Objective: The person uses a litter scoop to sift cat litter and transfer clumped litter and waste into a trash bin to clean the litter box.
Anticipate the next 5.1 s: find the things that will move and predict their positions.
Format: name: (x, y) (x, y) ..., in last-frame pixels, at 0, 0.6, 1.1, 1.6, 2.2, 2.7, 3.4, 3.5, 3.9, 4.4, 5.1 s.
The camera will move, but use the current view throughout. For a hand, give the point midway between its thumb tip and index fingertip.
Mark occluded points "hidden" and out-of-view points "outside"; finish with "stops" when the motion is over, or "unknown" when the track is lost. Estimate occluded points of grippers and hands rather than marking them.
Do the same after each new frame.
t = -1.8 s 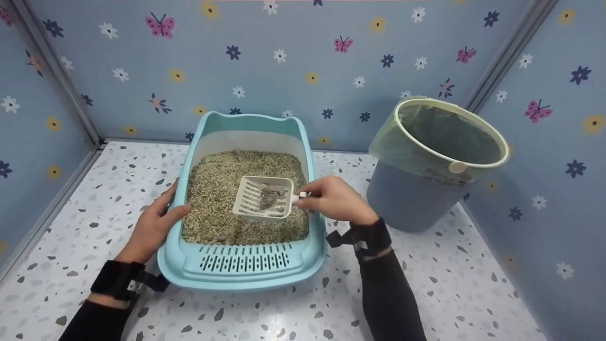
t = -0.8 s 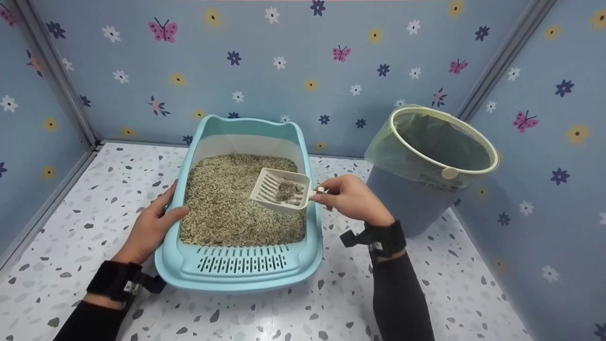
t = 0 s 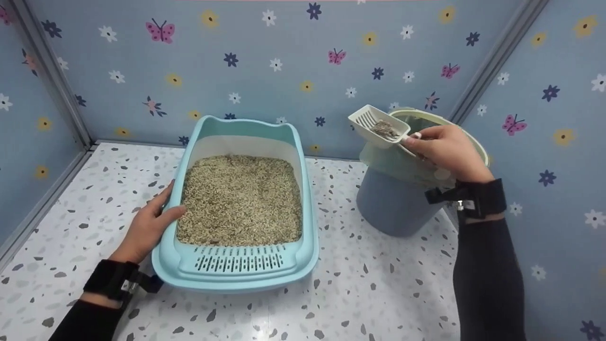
beige slotted litter scoop: (386, 130) (422, 127) (429, 137) (433, 135) (433, 131) (434, 114) (321, 148) (304, 157) (270, 181) (251, 200) (248, 199)
clump of soiled litter: (383, 129) (421, 127) (429, 137) hidden hidden hidden hidden hidden hidden hidden hidden
right hand: (401, 145) (432, 141) (442, 148) (452, 145) (453, 142) (443, 132) (335, 159) (318, 167) (282, 190) (269, 202) (261, 206)

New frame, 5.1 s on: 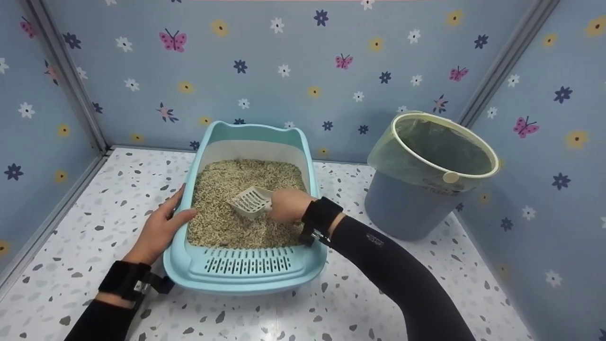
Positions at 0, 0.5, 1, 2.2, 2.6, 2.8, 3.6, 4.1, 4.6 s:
beige slotted litter scoop: (257, 203) (269, 212) stops
left hand: (183, 190) (184, 190) (184, 190) (185, 188) (180, 186) (165, 202) (172, 221) (171, 204) (163, 220)
right hand: (270, 209) (281, 190) (314, 190) (312, 202) (313, 207) (314, 191) (312, 185) (323, 201) (335, 191)

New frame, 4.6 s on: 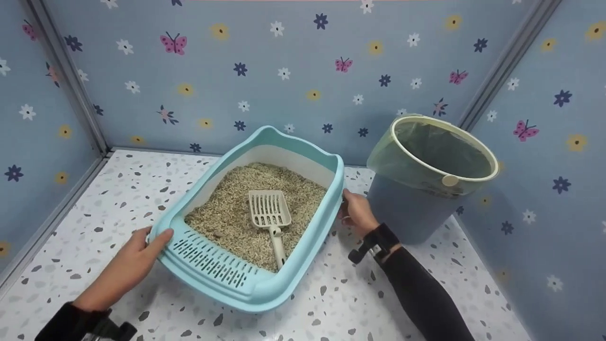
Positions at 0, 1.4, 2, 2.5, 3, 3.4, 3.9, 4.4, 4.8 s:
left hand: (161, 222) (176, 225) (176, 232) (171, 212) (175, 221) (170, 216) (166, 211) (162, 222) (161, 207)
right hand: (334, 194) (351, 198) (350, 196) (353, 210) (346, 202) (344, 207) (343, 212) (339, 202) (343, 214)

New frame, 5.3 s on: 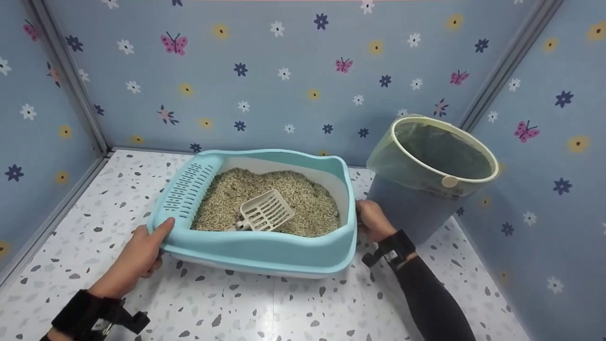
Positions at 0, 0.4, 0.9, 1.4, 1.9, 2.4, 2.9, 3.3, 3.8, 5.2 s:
left hand: (161, 222) (161, 206) (164, 213) (166, 199) (171, 198) (169, 194) (186, 194) (193, 199) (189, 187) (194, 202)
right hand: (340, 204) (341, 212) (341, 202) (344, 211) (346, 203) (346, 208) (341, 209) (337, 206) (336, 219) (325, 212)

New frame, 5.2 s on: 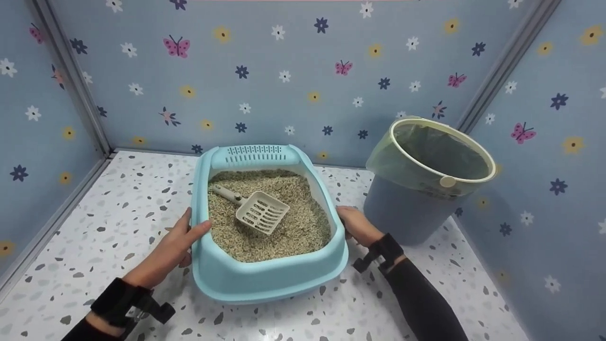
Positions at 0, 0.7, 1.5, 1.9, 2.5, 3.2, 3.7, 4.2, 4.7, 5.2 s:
beige slotted litter scoop: (255, 208) (255, 208) (255, 208) (255, 208) (253, 217) (268, 228) (272, 226) (275, 215) (268, 193) (271, 178)
right hand: (325, 213) (324, 222) (330, 209) (285, 178) (239, 201) (247, 207) (264, 206) (276, 191) (281, 178) (283, 177)

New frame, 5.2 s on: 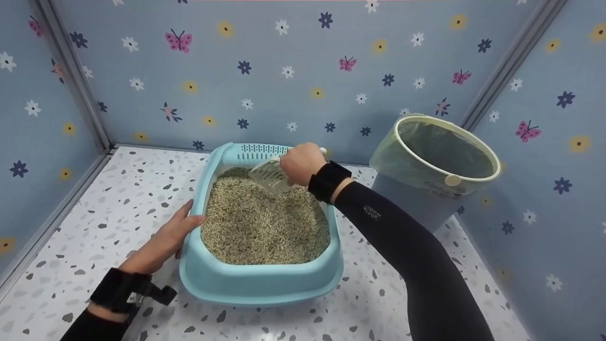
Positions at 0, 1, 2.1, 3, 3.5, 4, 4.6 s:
beige slotted litter scoop: (275, 175) (267, 172) (265, 174) (281, 181) (271, 174) (273, 176) (288, 180)
right hand: (287, 174) (286, 169) (282, 180) (299, 175) (291, 175) (288, 179) (301, 175)

